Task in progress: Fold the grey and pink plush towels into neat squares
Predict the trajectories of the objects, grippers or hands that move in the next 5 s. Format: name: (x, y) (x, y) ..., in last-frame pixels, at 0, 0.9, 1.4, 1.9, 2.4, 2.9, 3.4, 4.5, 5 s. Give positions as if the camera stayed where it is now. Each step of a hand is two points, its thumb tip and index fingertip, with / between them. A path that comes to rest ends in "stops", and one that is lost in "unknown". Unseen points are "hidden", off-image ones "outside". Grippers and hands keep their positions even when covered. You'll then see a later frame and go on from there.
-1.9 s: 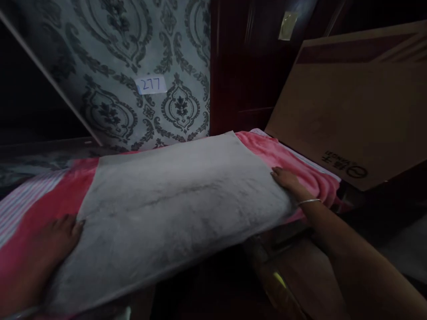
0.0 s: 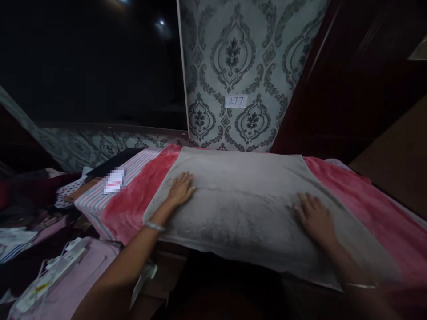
grey plush towel: (247, 203) (247, 198) (227, 190) (228, 192) (236, 189) (223, 192) (241, 196) (232, 193) (237, 194)
left hand: (191, 188)/(190, 177) (189, 160)/(187, 156) (199, 157)/(198, 153) unknown
right hand: (299, 208)/(301, 198) (279, 212)/(279, 200) (274, 179)/(273, 172) (287, 163)/(289, 158) (266, 168)/(267, 162) (319, 195)/(320, 188) (368, 230)/(367, 234) (348, 206)/(349, 199) (343, 203)/(335, 199)

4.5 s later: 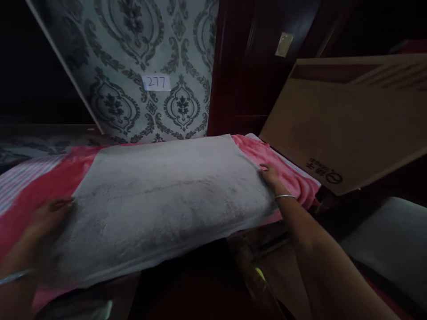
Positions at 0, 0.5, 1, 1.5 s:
grey plush towel: (173, 191) (179, 190) (190, 190) (195, 192)
left hand: (70, 199)/(71, 201) (78, 204)/(79, 203) (79, 208)/(80, 203) unknown
right hand: (260, 171)/(260, 166) (257, 170)/(253, 168) (255, 173)/(253, 172) (262, 170)/(260, 169)

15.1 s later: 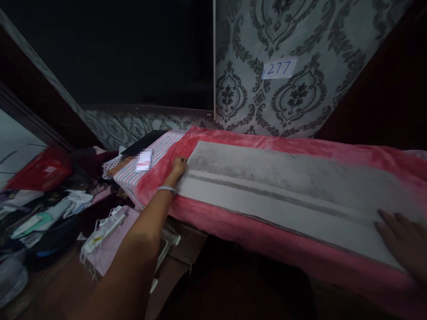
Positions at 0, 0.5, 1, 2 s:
grey plush towel: (280, 189) (285, 189) (282, 187) (250, 174)

